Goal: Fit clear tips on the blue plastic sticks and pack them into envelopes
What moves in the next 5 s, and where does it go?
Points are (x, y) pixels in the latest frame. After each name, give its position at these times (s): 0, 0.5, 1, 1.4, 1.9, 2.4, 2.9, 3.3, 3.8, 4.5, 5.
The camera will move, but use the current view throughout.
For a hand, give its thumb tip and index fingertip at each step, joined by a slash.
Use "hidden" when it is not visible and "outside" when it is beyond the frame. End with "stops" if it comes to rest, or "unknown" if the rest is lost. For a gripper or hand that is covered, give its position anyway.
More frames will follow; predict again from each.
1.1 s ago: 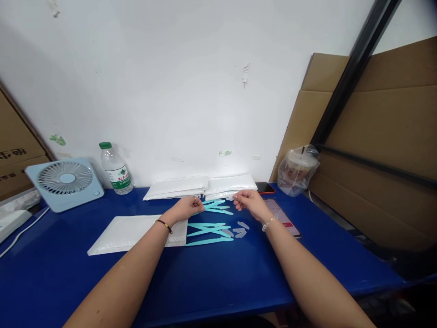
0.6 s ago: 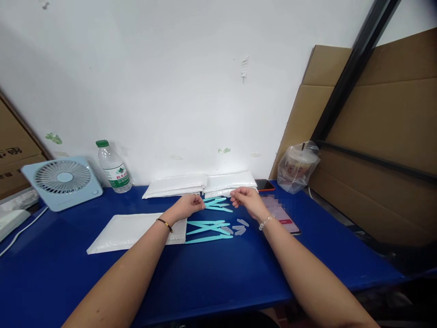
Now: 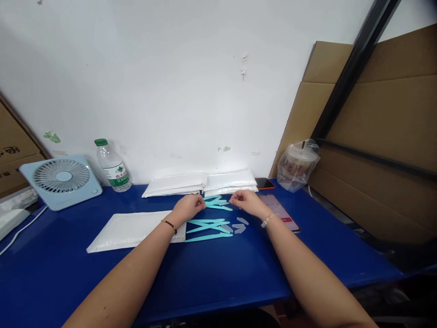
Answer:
blue plastic stick: (207, 220) (210, 217) (213, 200) (215, 203) hidden hidden hidden hidden hidden hidden hidden
blue plastic stick: (208, 227) (208, 227) (208, 227) (208, 227) (207, 228) (210, 213) (214, 211) hidden hidden hidden hidden
blue plastic stick: (212, 226) (212, 226) (212, 226) (212, 226) (212, 226) (212, 226) (212, 226) (212, 226) (210, 222) (212, 205) (214, 204)
clear plastic tip: (242, 220) (235, 213) (230, 196) (224, 200) hidden hidden hidden hidden hidden hidden hidden
clear plastic tip: (238, 226) (238, 226) (238, 226) (238, 226) (236, 224) (231, 209) (226, 211) hidden hidden hidden hidden
clear plastic tip: (227, 228) (227, 228) (227, 228) (227, 228) (227, 228) (227, 228) (227, 228) (227, 228) (228, 220) (229, 204) (225, 201)
left hand: (207, 206)/(204, 206) (209, 218)/(206, 218) (211, 202)/(208, 204) (213, 205)/(212, 206) (214, 230)/(209, 224) (214, 218)/(209, 217) (216, 217)/(211, 217) (213, 221)/(211, 216) (208, 224)/(205, 223) (212, 213)/(207, 213) (212, 210)/(208, 211)
right hand: (231, 203)/(233, 205) (241, 216)/(239, 215) (234, 194)/(232, 193) (226, 199)/(226, 199) (238, 228)/(239, 225) (234, 210)/(234, 210) (230, 212)/(230, 211) (231, 205)/(230, 204) (233, 222)/(231, 222) (236, 205)/(231, 204) (232, 203)/(232, 202)

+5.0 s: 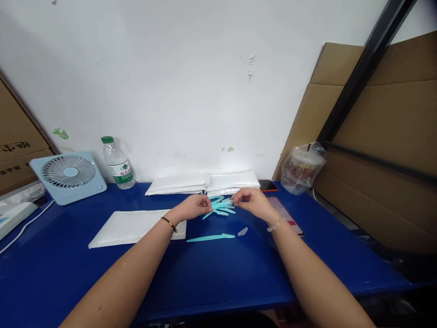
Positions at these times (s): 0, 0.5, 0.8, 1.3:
blue plastic stick: (211, 238) (211, 238) (213, 232) (215, 224)
clear plastic tip: (243, 231) (243, 231) (237, 231) (234, 220)
left hand: (215, 210)/(210, 211) (217, 221)/(214, 214) (212, 236)/(211, 234) (212, 228)/(209, 227)
right hand: (235, 204)/(234, 203) (233, 205)/(231, 202) (244, 235)/(241, 228) (238, 225)/(238, 223)

